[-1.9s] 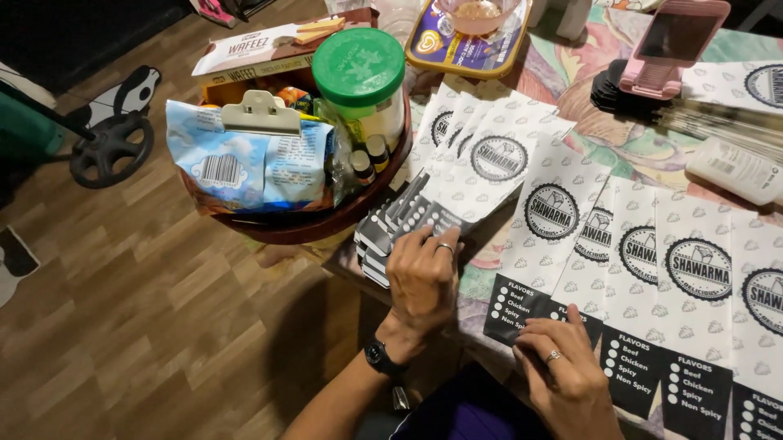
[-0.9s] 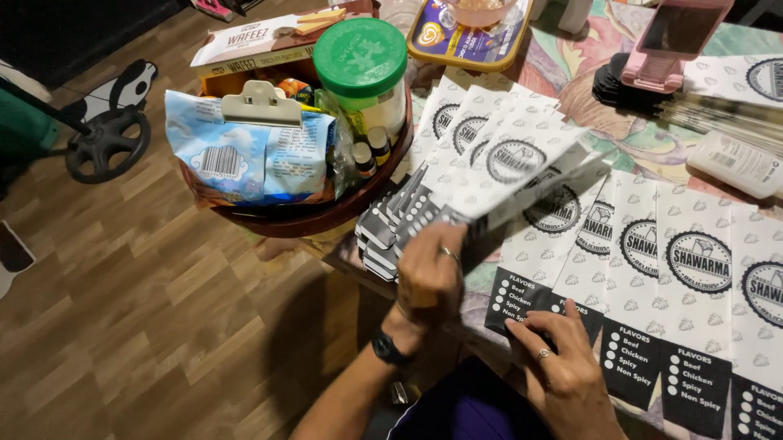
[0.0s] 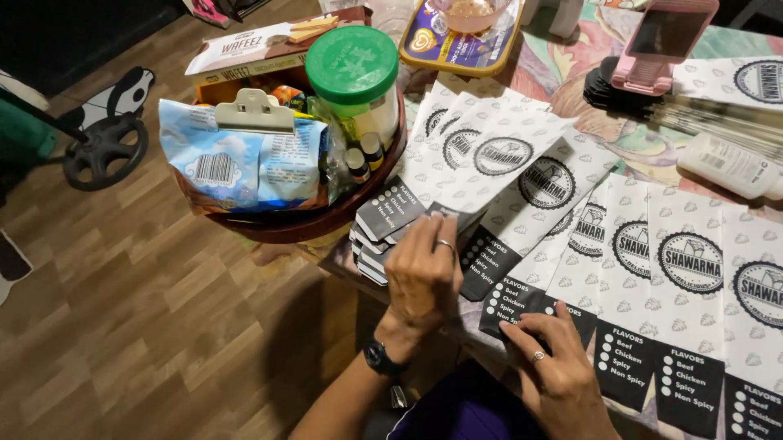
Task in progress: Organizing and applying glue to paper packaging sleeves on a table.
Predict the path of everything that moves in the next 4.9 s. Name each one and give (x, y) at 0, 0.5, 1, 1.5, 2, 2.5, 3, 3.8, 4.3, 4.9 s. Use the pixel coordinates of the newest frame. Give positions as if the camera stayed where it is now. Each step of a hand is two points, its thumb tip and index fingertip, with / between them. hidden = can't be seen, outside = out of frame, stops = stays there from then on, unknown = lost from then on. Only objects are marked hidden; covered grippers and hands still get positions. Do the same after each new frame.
white glue bottle with red nozzle: (729, 166) (729, 166) (729, 166) (729, 166) (729, 166) (729, 166) (729, 166) (729, 166) (729, 166) (759, 158)
shawarma paper sleeve: (531, 208) (531, 208) (537, 201) (508, 222) (512, 222) (507, 222) (511, 228) (517, 220) stops
shawarma paper sleeve: (485, 175) (434, 159) stops
left hand: (441, 230)/(449, 217) (496, 266)/(470, 239) (486, 282)/(489, 260) (490, 294)/(498, 280) (439, 316)/(452, 289) (440, 312)/(450, 295) (451, 306)/(448, 302) (522, 281)/(523, 280) (675, 278)/(661, 288) (748, 282)/(719, 299)
right hand: (516, 350)/(504, 324) (512, 349)/(505, 322) (508, 351)/(505, 324) (507, 347)/(503, 322) (492, 344)/(489, 320) (454, 328)/(462, 319) (467, 321)/(472, 322) (491, 344)/(502, 322) (776, 205)/(779, 199) (764, 179)/outside

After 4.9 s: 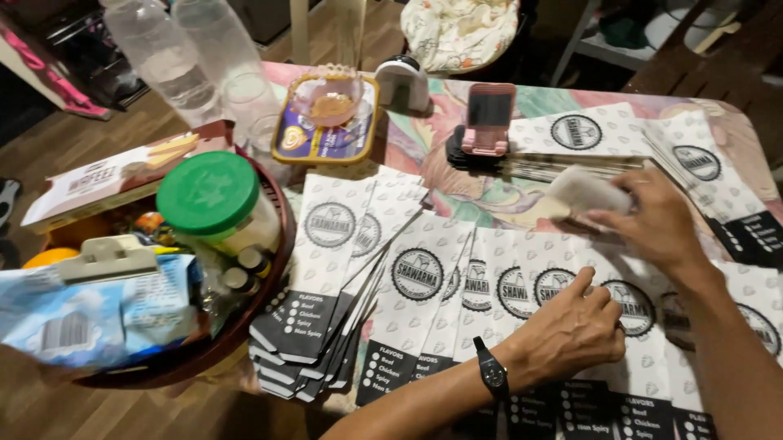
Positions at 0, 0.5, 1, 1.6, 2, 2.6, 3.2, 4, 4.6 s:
white glue bottle with red nozzle: (590, 196) outside outside outside outside outside outside outside outside
left hand: (603, 317)/(587, 337) (692, 392)/(688, 389) outside outside outside outside outside outside outside
right hand: (594, 218)/(612, 191) outside outside outside outside outside outside outside outside

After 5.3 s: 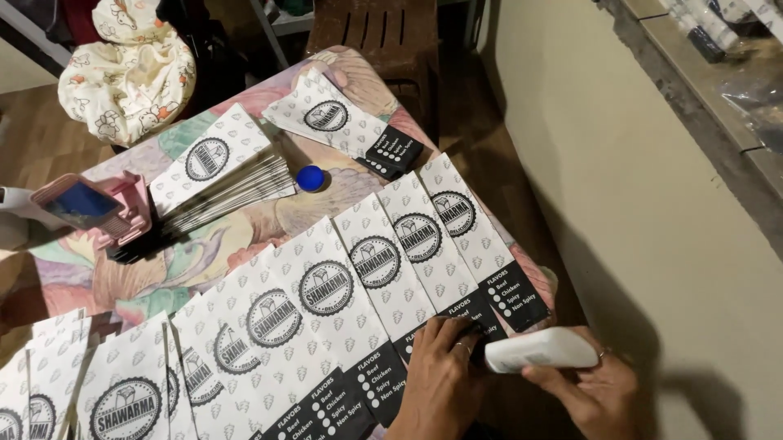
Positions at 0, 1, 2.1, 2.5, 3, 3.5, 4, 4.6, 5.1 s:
white glue bottle with red nozzle: (541, 351) (607, 329) (523, 362) (531, 352) (501, 363) (452, 386) (453, 385) (487, 385) (518, 350)
left hand: (493, 367)/(481, 332) (487, 369)/(472, 336) (462, 394)/(444, 366) (468, 398)/(443, 364) (399, 406)/(392, 384) (405, 437)/(388, 388) (388, 404)/(388, 388) outside/(267, 425) outside
right hand: (533, 366)/(545, 339) (603, 340)/(620, 321) (515, 379)/(532, 350) (526, 368)/(540, 344) (496, 379)/(511, 342) (444, 409)/(461, 378) (447, 407)/(461, 370) (466, 385)/(491, 316) (520, 346)/(514, 320)

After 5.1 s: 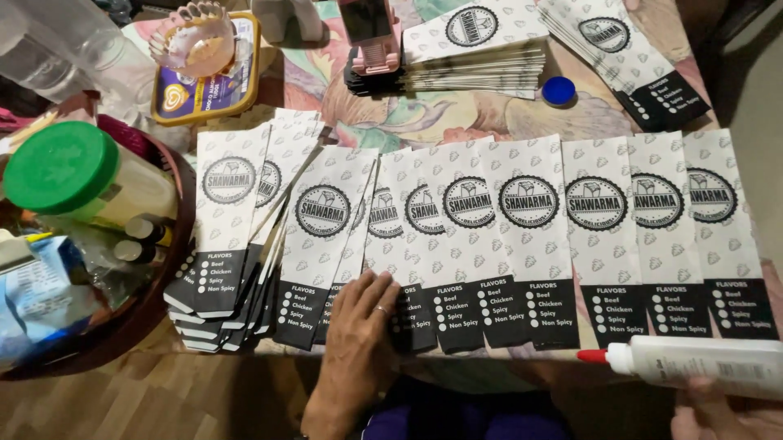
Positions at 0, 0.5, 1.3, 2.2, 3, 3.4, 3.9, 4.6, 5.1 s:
white glue bottle with red nozzle: (695, 364) (718, 375) (734, 381) (563, 349) (579, 354) (617, 360) (565, 342) (490, 348) (524, 354)
left hand: (391, 338)/(397, 281) (427, 334)/(451, 284) (501, 329)/(516, 301) (488, 373)/(501, 322) (476, 358)/(496, 320) (438, 324)/(448, 316) (439, 340)/(446, 319) (420, 390)/(437, 324) (429, 349)/(437, 323)
right hand: (709, 361)/(701, 336) (715, 373)/(735, 334) (744, 379)/outside (548, 365)/(578, 349) (567, 363)/(602, 349) (606, 359)/(645, 345) (559, 355)/(591, 337) (477, 369)/(502, 343) (491, 360)/(516, 361)

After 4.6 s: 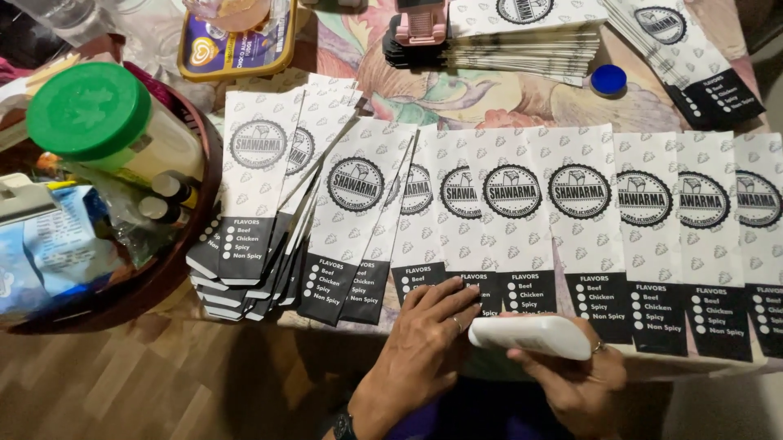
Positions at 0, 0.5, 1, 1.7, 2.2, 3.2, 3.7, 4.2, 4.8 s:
white glue bottle with red nozzle: (530, 335) (567, 343) (594, 345) (530, 332) (478, 329) (512, 328) (545, 317) (495, 309) (456, 310)
left hand: (455, 371)/(478, 307) (469, 331)/(480, 305) (447, 335)/(474, 304) (410, 328)/(409, 320) (414, 349)/(409, 316) (385, 342)/(413, 308) (331, 329)/(338, 294) (356, 323)/(357, 301) (345, 326)/(349, 302)
right hand: (516, 355)/(542, 330) (530, 347)/(559, 349) (588, 350)/(624, 347) (518, 349)/(563, 319) (471, 349)/(496, 326) (501, 343)/(538, 318) (529, 326)/(578, 319) (482, 320)/(524, 285) (447, 325)/(470, 298)

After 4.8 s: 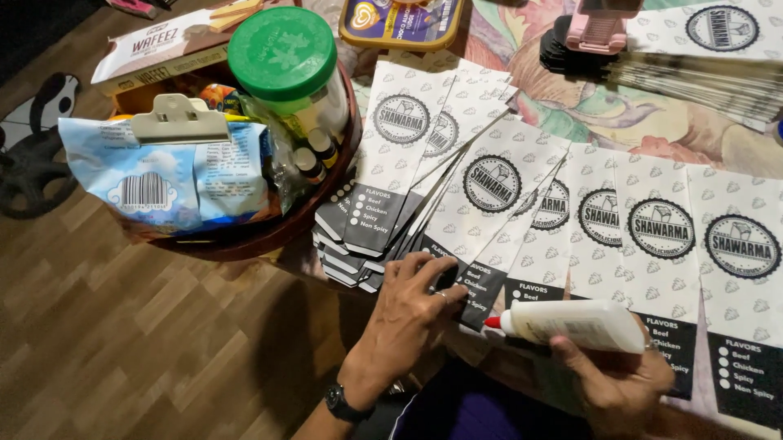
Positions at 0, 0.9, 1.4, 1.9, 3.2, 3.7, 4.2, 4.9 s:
white glue bottle with red nozzle: (570, 325) (518, 315) (553, 330) (583, 340) (513, 308) (472, 301) (495, 301) outside
left hand: (449, 312)/(464, 289) (451, 332)/(469, 291) (461, 318)/(467, 292) (461, 321)/(468, 287) (416, 299)/(418, 281) (410, 291)/(419, 278) (405, 295)/(428, 277) (418, 264)/(433, 244)
right hand: (558, 338)/(588, 317) (506, 333)/(532, 315) (530, 348)/(569, 331) (634, 328)/(581, 319) (500, 324)/(529, 305) (455, 317)/(484, 299) (491, 292)/(461, 281) outside

